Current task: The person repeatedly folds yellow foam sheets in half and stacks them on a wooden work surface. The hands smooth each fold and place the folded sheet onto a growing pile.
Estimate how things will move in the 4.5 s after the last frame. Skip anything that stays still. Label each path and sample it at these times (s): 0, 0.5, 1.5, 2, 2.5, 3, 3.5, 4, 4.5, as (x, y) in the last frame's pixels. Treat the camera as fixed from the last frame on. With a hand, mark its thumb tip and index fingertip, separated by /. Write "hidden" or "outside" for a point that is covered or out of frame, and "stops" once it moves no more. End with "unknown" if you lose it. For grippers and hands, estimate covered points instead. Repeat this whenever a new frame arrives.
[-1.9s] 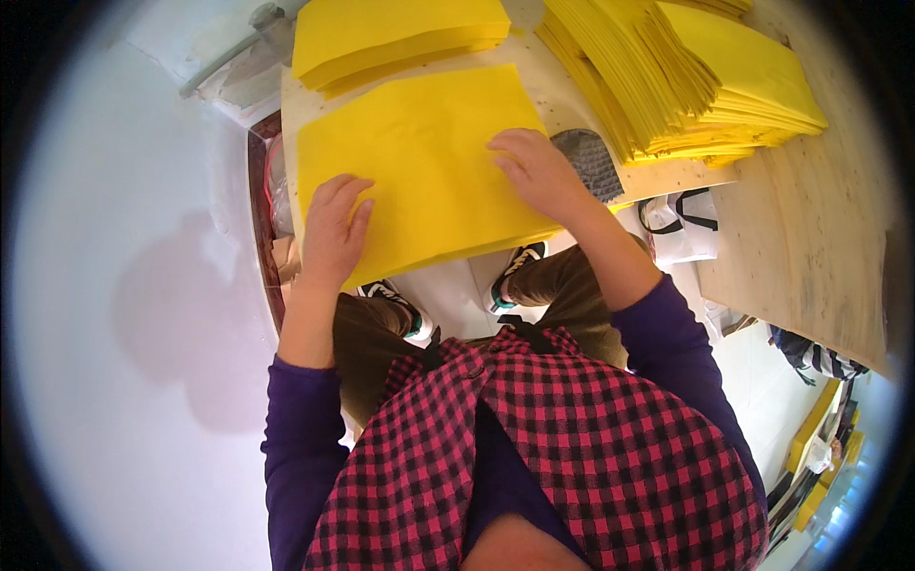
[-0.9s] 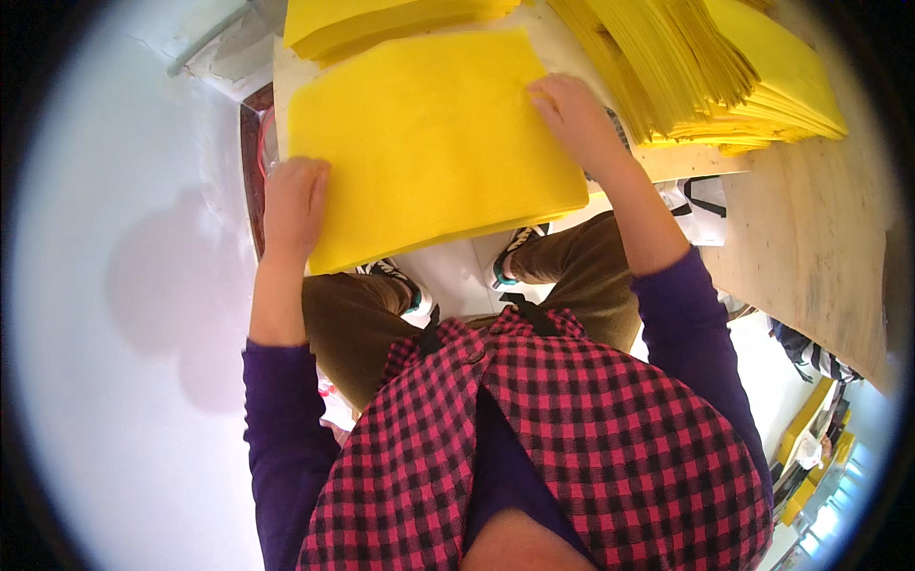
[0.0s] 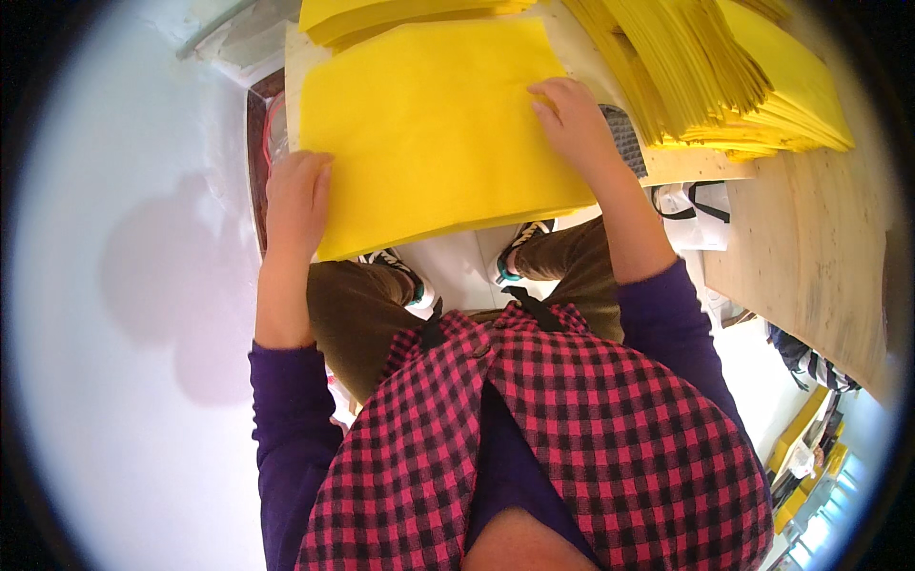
stack of yellow foam sheets: (440, 128) (437, 128) (436, 121) (439, 117) (440, 115) (441, 115) (442, 112) (453, 115) (452, 114)
left hand: (324, 170)/(327, 161) (323, 167)/(327, 159) (327, 180)/(328, 177) (333, 192)/(334, 185) (331, 187)/(331, 178) (326, 191)/(328, 181) (325, 199)/(321, 173) (346, 210)/(340, 179) (345, 214)/(339, 185)
right hand: (537, 109)/(536, 92) (536, 122)/(536, 106) (543, 134)/(545, 114) (537, 140)/(537, 122) (536, 133)/(539, 116) (539, 129)/(544, 111) (554, 137)/(558, 112) (603, 150)/(602, 134) (584, 135)/(589, 122)

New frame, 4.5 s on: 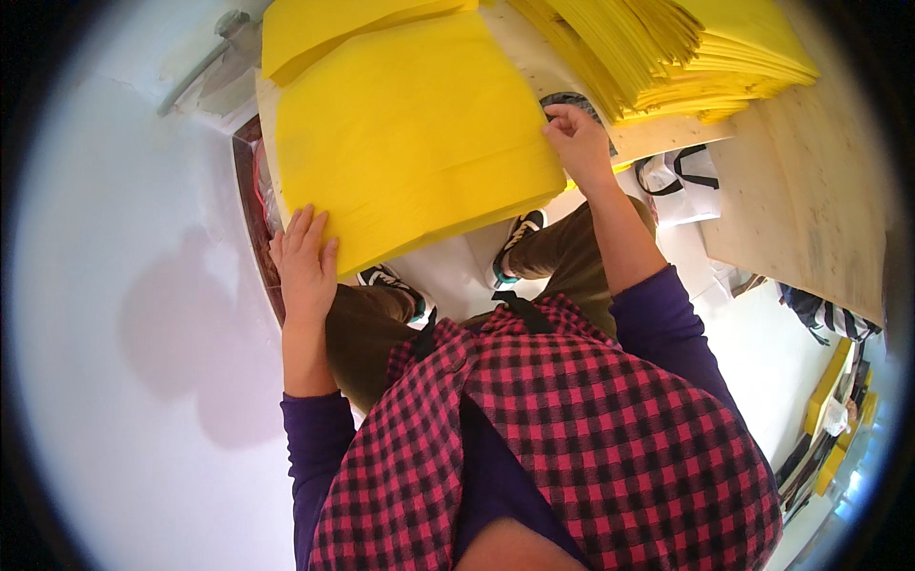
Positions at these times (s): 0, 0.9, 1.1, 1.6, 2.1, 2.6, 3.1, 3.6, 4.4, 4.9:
left hand: (330, 241)/(321, 215) (332, 250)/(323, 225) (331, 249)/(321, 224) (360, 224)/(358, 203) (369, 221)/(368, 204) (369, 219)/(368, 204) (388, 209)/(393, 180) stops
right hand: (545, 127)/(548, 113) (546, 134)/(548, 117) (546, 134)/(549, 118) (546, 132)/(547, 114) (539, 138)/(541, 120) (539, 139)/(541, 122) (504, 164)/(498, 145) (461, 182)/(453, 164) (458, 182)/(456, 174) (461, 182)/(460, 176)

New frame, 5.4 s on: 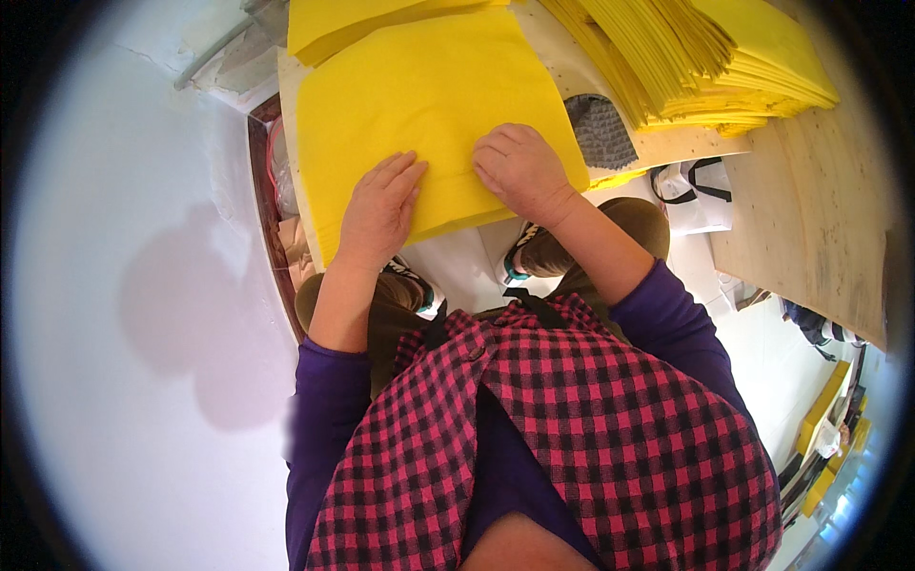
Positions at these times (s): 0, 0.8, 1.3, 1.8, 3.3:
left hand: (414, 190)/(422, 163) (429, 187)/(421, 159) (447, 181)/(425, 163) (446, 176)/(427, 171) (375, 212)/(376, 200)

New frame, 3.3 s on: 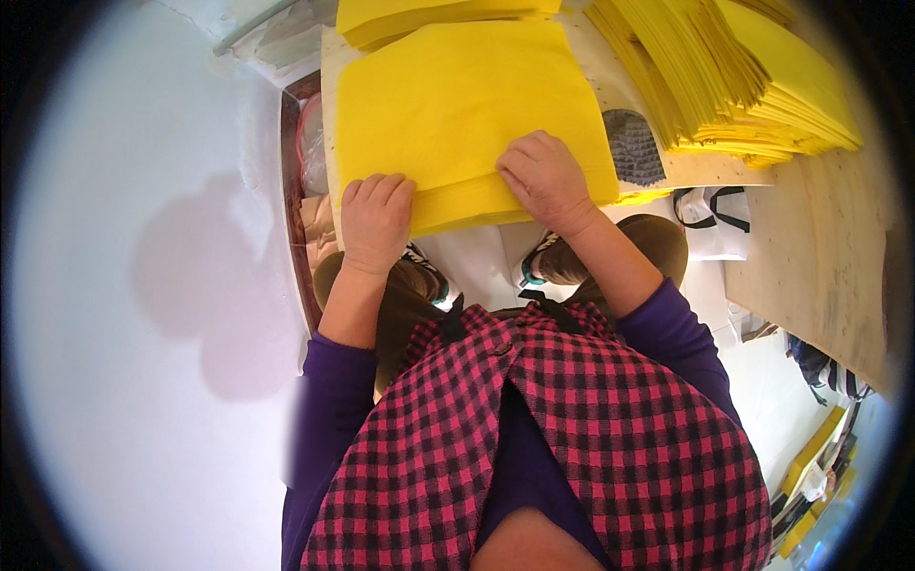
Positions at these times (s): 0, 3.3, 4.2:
left hand: (407, 196)/(410, 185) outside (499, 160)/(509, 122)
right hand: (507, 171)/(507, 166) (647, 234)/(650, 224) unknown

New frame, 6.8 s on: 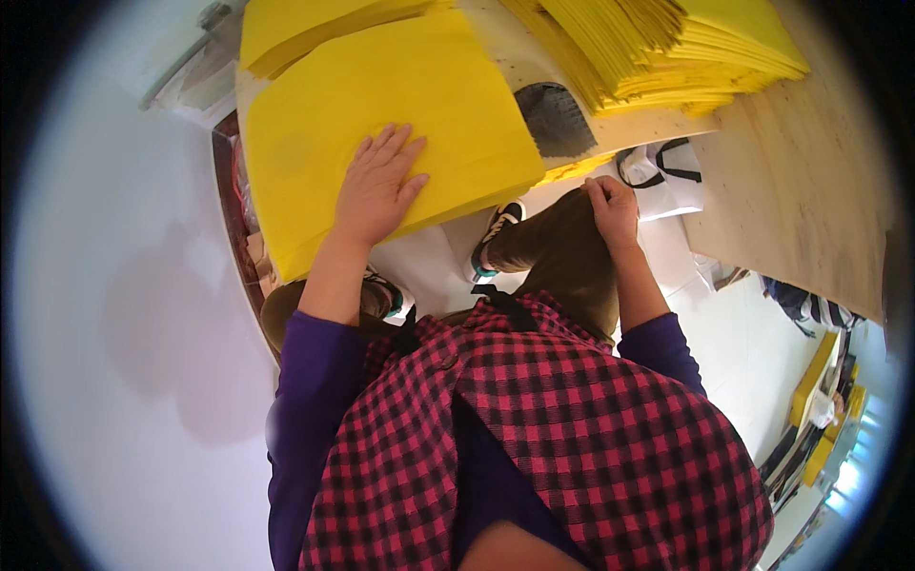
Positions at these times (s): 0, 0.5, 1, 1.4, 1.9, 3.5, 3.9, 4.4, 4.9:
right hand: (586, 184)/(588, 186) (545, 155)/(539, 137) (545, 145)/(526, 128) (543, 148)/(526, 130) (525, 161)/(527, 135) (523, 172)/(524, 140) (526, 170)/(526, 136) (528, 159)/(527, 118) (500, 117)/(502, 101)

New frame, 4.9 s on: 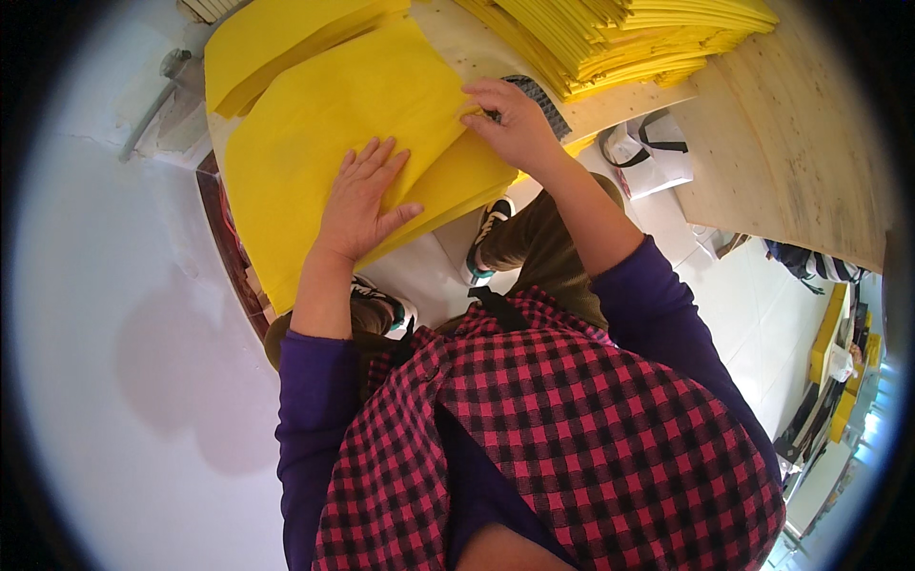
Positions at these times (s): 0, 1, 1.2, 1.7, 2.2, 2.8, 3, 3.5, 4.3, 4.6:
left hand: (418, 202)/(402, 151) (393, 184)/(404, 149) unknown
right hand: (465, 120)/(465, 104) (524, 119)/(524, 116) (514, 153)/(511, 138) (495, 157)/(497, 147) (493, 139)/(493, 132) (489, 133)/(484, 125) (498, 130)/(489, 121) (503, 132)/(491, 125) (475, 92)/(457, 104) (464, 79)/(444, 90)

